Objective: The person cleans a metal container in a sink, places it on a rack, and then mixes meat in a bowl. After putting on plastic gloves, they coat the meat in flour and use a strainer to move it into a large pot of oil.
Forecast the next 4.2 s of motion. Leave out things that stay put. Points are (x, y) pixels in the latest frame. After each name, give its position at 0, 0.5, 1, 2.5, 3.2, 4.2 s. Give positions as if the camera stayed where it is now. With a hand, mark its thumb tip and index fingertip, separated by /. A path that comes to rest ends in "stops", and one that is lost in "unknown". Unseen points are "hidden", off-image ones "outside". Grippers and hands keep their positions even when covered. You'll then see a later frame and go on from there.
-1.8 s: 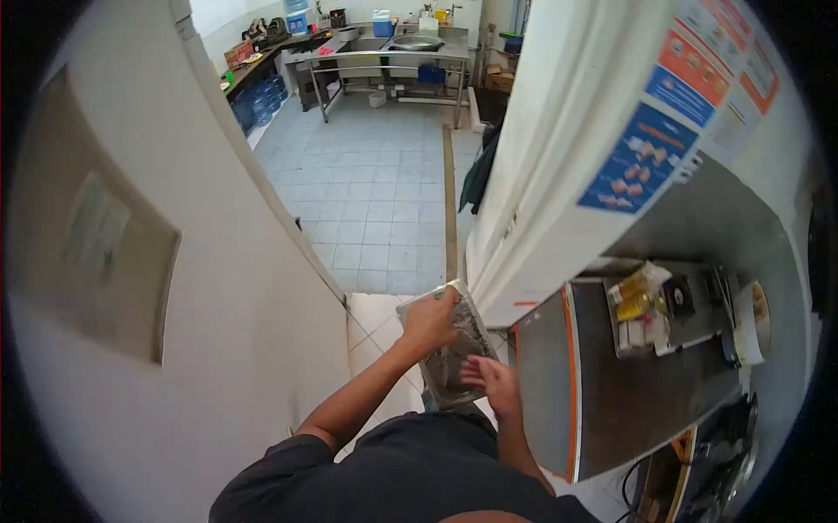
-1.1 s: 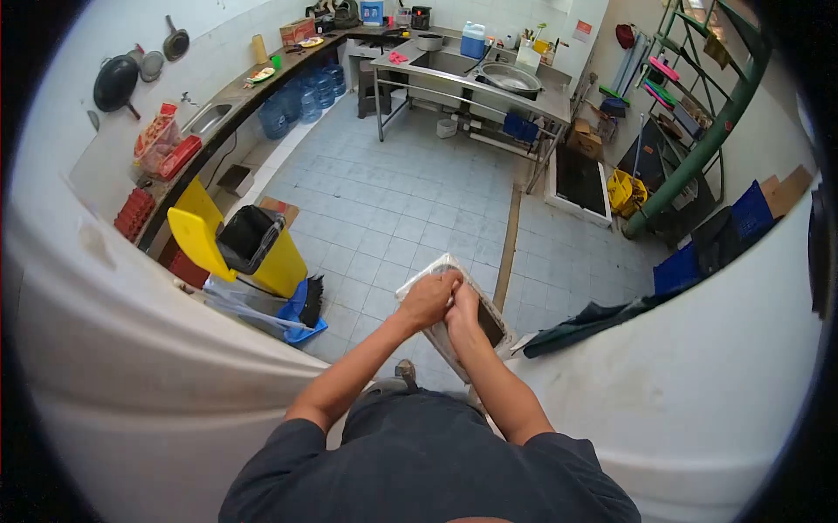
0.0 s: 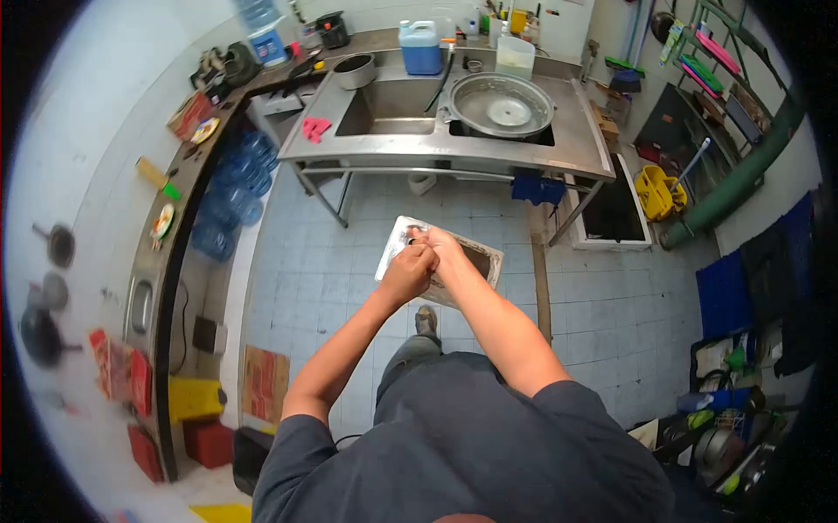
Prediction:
rectangular steel container: (440, 263) (495, 139) (590, 126) (578, 129) (575, 131) (561, 119)
clear plastic wrap: (437, 259) (494, 136) (589, 124) (574, 125) (572, 126) (562, 115)
left hand: (427, 266)/(430, 265) (488, 129)/(490, 125) (581, 106)/(578, 105) (569, 120)/(569, 119) (568, 120)/(565, 119) (553, 113)/(557, 112)
right hand: (414, 233)/(409, 233) (485, 124)/(481, 122) (589, 119)/(586, 117) (582, 124)/(578, 120) (578, 125)/(575, 121) (576, 113)/(569, 110)

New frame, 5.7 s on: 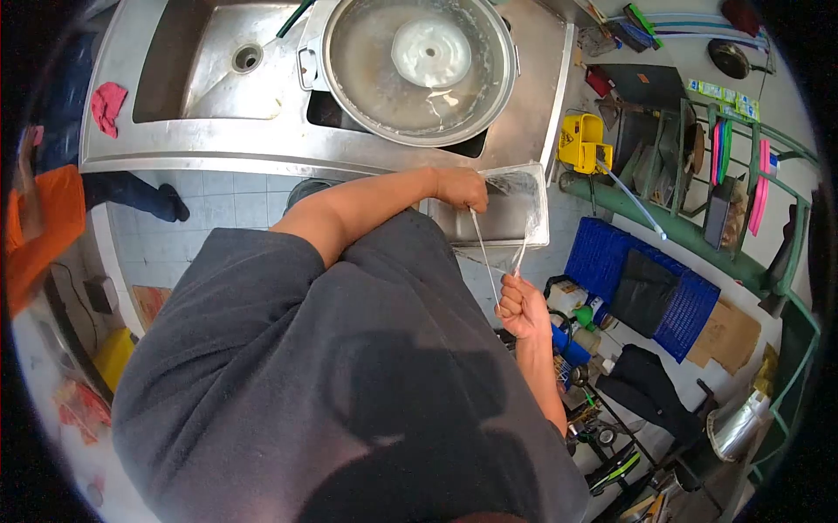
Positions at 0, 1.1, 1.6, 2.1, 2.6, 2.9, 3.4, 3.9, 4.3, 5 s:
rectangular steel container: (490, 208) (544, 179) (533, 164) (525, 158) (528, 155) (530, 154) (525, 164) (533, 162) (538, 164) (528, 161)
clear plastic wrap: (504, 222) (559, 169) (536, 156) (529, 153) (531, 151) (535, 148) (532, 155) (539, 155) (541, 155) (527, 120)
left hand: (471, 211)/(470, 206) (535, 165)/(536, 169) (539, 124)/(542, 106) (520, 123)/(518, 110) (543, 120)/(538, 113) (553, 128)/(548, 122) (561, 131)/(551, 125) (556, 132)/(558, 121) (547, 123)/(551, 111) (524, 110)/(527, 102)
right hand: (512, 273)/(514, 285) (621, 206)/(612, 212) (552, 135)/(557, 113) (563, 139)/(557, 123) (563, 130)/(559, 124) (556, 125)/(548, 122) (553, 128)/(548, 126) (566, 131)/(557, 124) (552, 131)/(559, 113) (541, 110)/(537, 111)

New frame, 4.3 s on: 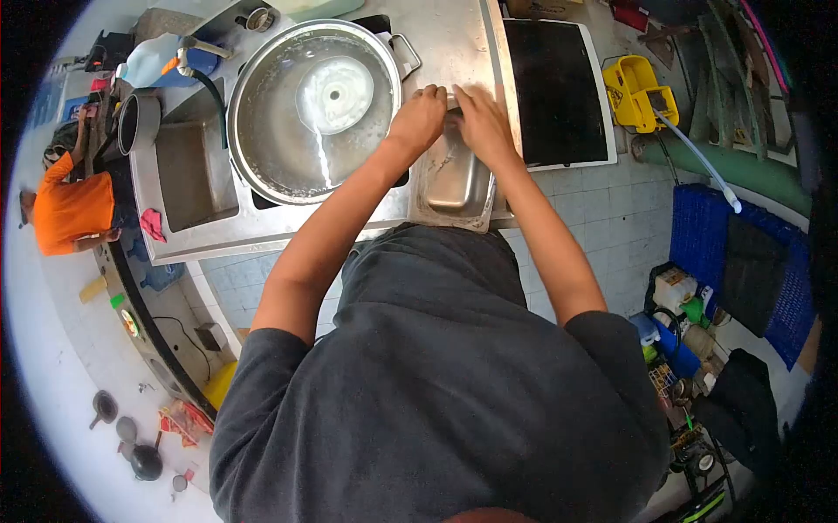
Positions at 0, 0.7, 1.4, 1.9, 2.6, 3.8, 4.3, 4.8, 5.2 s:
rectangular steel container: (454, 167) (420, 163) (423, 168) (417, 196) (407, 268) (398, 227) hidden hidden hidden
clear plastic wrap: (454, 154) (435, 119) (444, 142) (440, 156) (454, 171) (274, 275) (287, 356) (287, 430) (287, 430)
left hand: (439, 111)/(440, 92) (414, 109)/(418, 96) (432, 100)/(441, 97) (441, 110)/(442, 118) (448, 163)/(456, 168) (229, 342)/(232, 327) (267, 405)/(266, 398) (267, 437)/(276, 435) (271, 390)/(275, 386)
right hand: (462, 113)/(457, 87) (430, 97)/(433, 99) (435, 106)/(437, 97) (450, 110)/(451, 96) (493, 143)/(487, 122) (431, 209)/(435, 198) (285, 277)/(287, 270) (223, 321)/(224, 318) (229, 362)/(228, 358)

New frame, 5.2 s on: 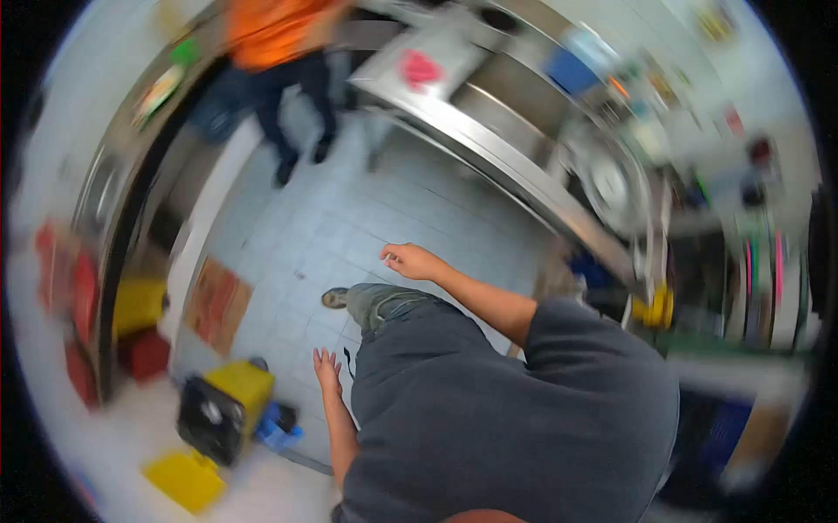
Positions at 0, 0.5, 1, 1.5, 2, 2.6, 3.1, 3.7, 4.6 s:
rectangular steel container: hidden (664, 255) (665, 245) (637, 175) (607, 179) (620, 181) (617, 187) (650, 182) (623, 182)
left hand: (322, 348)/(314, 348) (401, 345)/(386, 342) (611, 206)/(602, 201) (614, 165)/(613, 173) (580, 178)/(571, 180) (602, 191)/(594, 186) (588, 191)/(586, 181) (623, 200)/(617, 205) (597, 170)/(588, 167)
right hand: (394, 259)/(391, 253) (603, 302)/(598, 303) (648, 273)/(643, 269) (624, 206)/(645, 195) (600, 201)/(598, 209) (602, 211)/(597, 216) (603, 212)/(600, 216) (645, 192)/(649, 179) (625, 199)/(627, 203)

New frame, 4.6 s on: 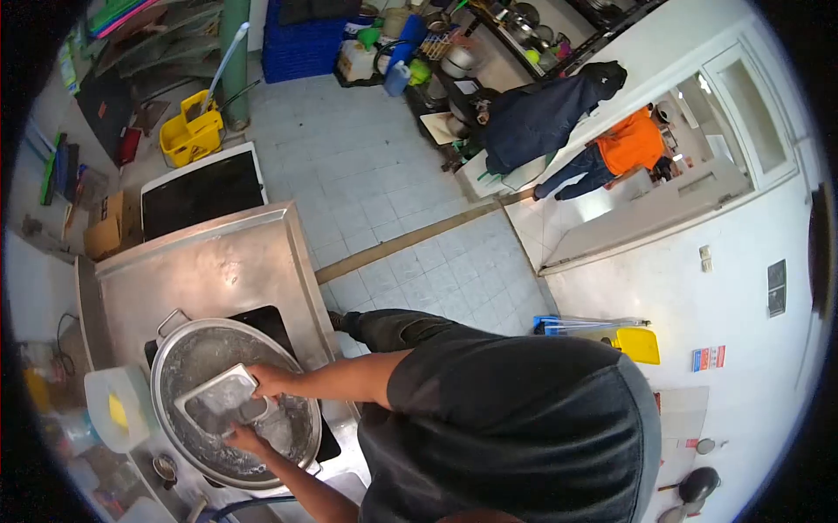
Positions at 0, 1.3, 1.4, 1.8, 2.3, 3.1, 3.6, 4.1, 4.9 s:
rectangular steel container: (223, 401) (250, 405) (249, 398) (225, 383) (290, 140) (486, 23) (517, 15) (537, 21) (540, 10)
left hand: (228, 419)/(233, 425) (261, 426)/(260, 417) (261, 413)/(260, 405) (240, 375)/(238, 364) (258, 249)/(227, 245) outside outside outside outside
right hand: (256, 396)/(243, 380) (256, 425)/(247, 418) (265, 436)/(262, 432) (298, 406)/(296, 402) (334, 145)/(323, 144) (521, 25)/(520, 23) (548, 24)/(550, 25) (545, 3)/(548, 4) outside

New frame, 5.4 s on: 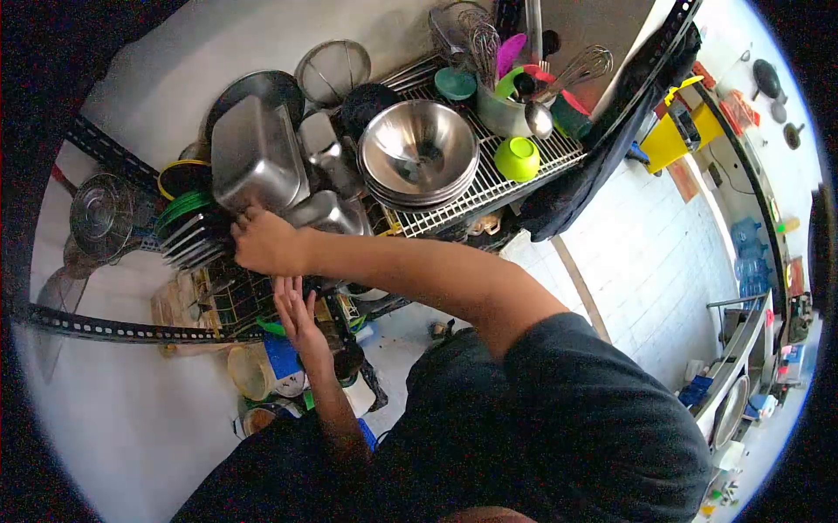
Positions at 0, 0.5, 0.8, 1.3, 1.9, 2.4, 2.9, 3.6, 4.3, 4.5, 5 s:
rectangular steel container: (257, 157) (243, 180) (243, 180) (243, 180) (243, 180) hidden hidden hidden hidden hidden hidden
round steel mixing bowl: (418, 148) (419, 147) (419, 123) (413, 145) (416, 138) (416, 138) hidden hidden hidden hidden hidden
left hand: (288, 294)/(281, 275) (309, 301)/(294, 278) (343, 309)/(328, 278) (376, 317)/(368, 291) (570, 285)/(561, 272) (689, 229)/(685, 223) (684, 135)/(681, 132) (605, 35)/(605, 39) outside outside outside
right hand: (258, 256)/(252, 248) (420, 202)/(424, 196) (438, 119)/(433, 114) (454, 155)/(442, 146) (628, 308)/(624, 306) (691, 304)/(687, 302) (684, 229)/(682, 228) (660, 127)/(657, 129) (539, 15)/(537, 18) (518, 11)/(515, 14) (472, 1)/(472, 4)

